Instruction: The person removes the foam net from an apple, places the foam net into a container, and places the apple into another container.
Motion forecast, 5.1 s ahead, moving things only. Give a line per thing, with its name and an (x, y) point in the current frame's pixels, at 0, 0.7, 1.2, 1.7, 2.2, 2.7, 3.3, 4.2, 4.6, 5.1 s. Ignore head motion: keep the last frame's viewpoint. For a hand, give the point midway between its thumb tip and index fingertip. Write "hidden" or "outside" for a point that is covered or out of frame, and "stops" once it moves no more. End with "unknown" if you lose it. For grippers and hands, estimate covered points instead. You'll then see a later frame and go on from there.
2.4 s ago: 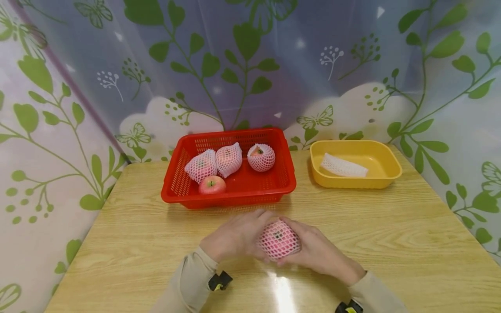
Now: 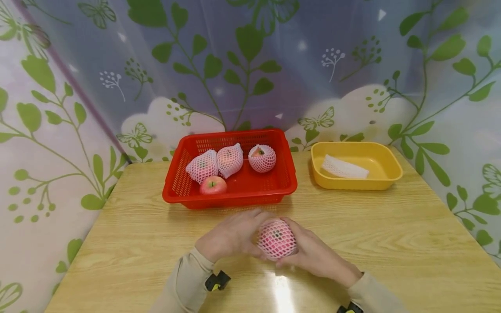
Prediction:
white foam net: (277, 239) (284, 238) (285, 239) (286, 239) (287, 239) (290, 240) (310, 237) (375, 154) (371, 155) (368, 166)
right hand: (275, 234) (288, 235) (291, 237) (291, 239) (291, 239) (294, 241) (314, 237) (372, 162) (372, 157) (377, 156)

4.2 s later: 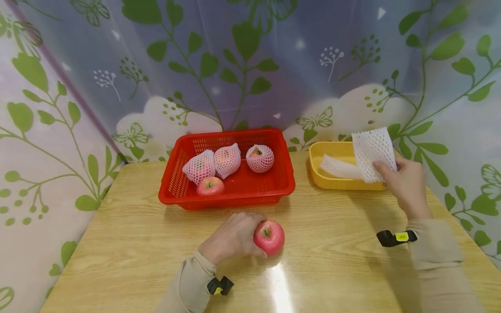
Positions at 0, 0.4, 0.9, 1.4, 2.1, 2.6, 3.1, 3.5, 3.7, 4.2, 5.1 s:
red apple: (269, 237) (269, 237) (269, 237) (269, 237) (269, 237) (269, 235) (263, 220) (256, 198) (252, 187) (245, 175) (247, 180)
white foam net: (373, 155) (370, 156) (367, 166) (372, 167) stops
left hand: (266, 234) (267, 234) (266, 233) (267, 233) (268, 232) (268, 231) (262, 217) (255, 198) (251, 186) (246, 175) (246, 180)
right hand: (371, 162) (371, 157) (375, 156) (321, 182) (285, 196) stops

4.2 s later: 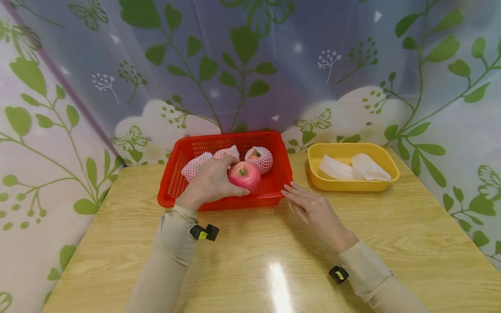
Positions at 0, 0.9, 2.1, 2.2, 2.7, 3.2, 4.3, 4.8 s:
white foam net: (196, 166) (196, 166) (196, 166) (196, 166) (201, 165) (205, 164) stops
left hand: (245, 177) (245, 182) (245, 182) (246, 182) (227, 160) (207, 166) stops

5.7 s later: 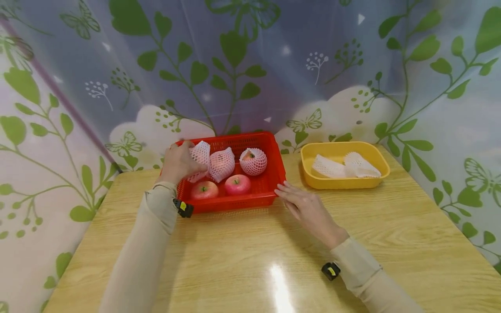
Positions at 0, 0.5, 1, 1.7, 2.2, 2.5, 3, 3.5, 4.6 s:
red apple: (196, 160) (217, 162) (236, 178) (265, 217) (280, 245) stops
white foam net: (200, 159) (220, 161) (239, 176) (269, 217) (284, 245) (284, 248) (283, 248) (280, 247) (276, 246)
left hand: (204, 157) (219, 160) (238, 176) (267, 216) (280, 242) (280, 245) (280, 243) (274, 237) (264, 235)
right hand: (278, 194) (277, 195) (277, 195) (278, 195) (277, 194) (278, 194) (278, 195) (282, 202) (269, 239)

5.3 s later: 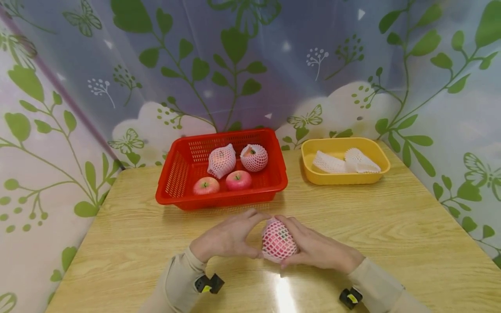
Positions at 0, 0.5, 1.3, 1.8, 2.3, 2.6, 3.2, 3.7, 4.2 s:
red apple: (279, 240) (278, 239) (272, 238) stops
white foam net: (279, 240) (279, 239) (278, 238) (276, 239) (278, 238) (280, 239) (288, 238) (314, 218) (342, 174)
right hand: (277, 234) (280, 232) (281, 229) (280, 231) (281, 234) (282, 238) (293, 240) (316, 220) (344, 180)

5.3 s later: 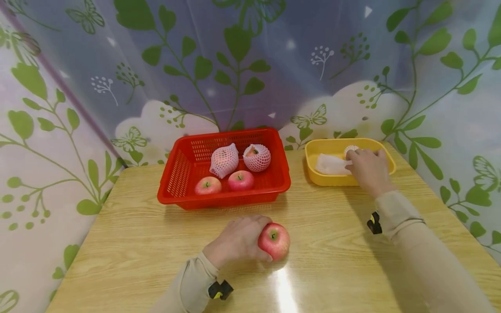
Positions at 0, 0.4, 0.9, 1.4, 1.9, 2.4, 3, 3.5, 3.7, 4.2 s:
red apple: (274, 241) (274, 241) (274, 240) (274, 240) (274, 241) (275, 240) (274, 241) (272, 238) (269, 233) (259, 217)
white foam net: (337, 165) (337, 163) (344, 162) (351, 164) stops
left hand: (271, 236) (271, 236) (271, 236) (271, 236) (272, 236) (272, 236) (273, 236) (271, 233) (268, 228) (258, 213)
right hand: (342, 163) (340, 165) (345, 155) (319, 166) (288, 182) (276, 188) stops

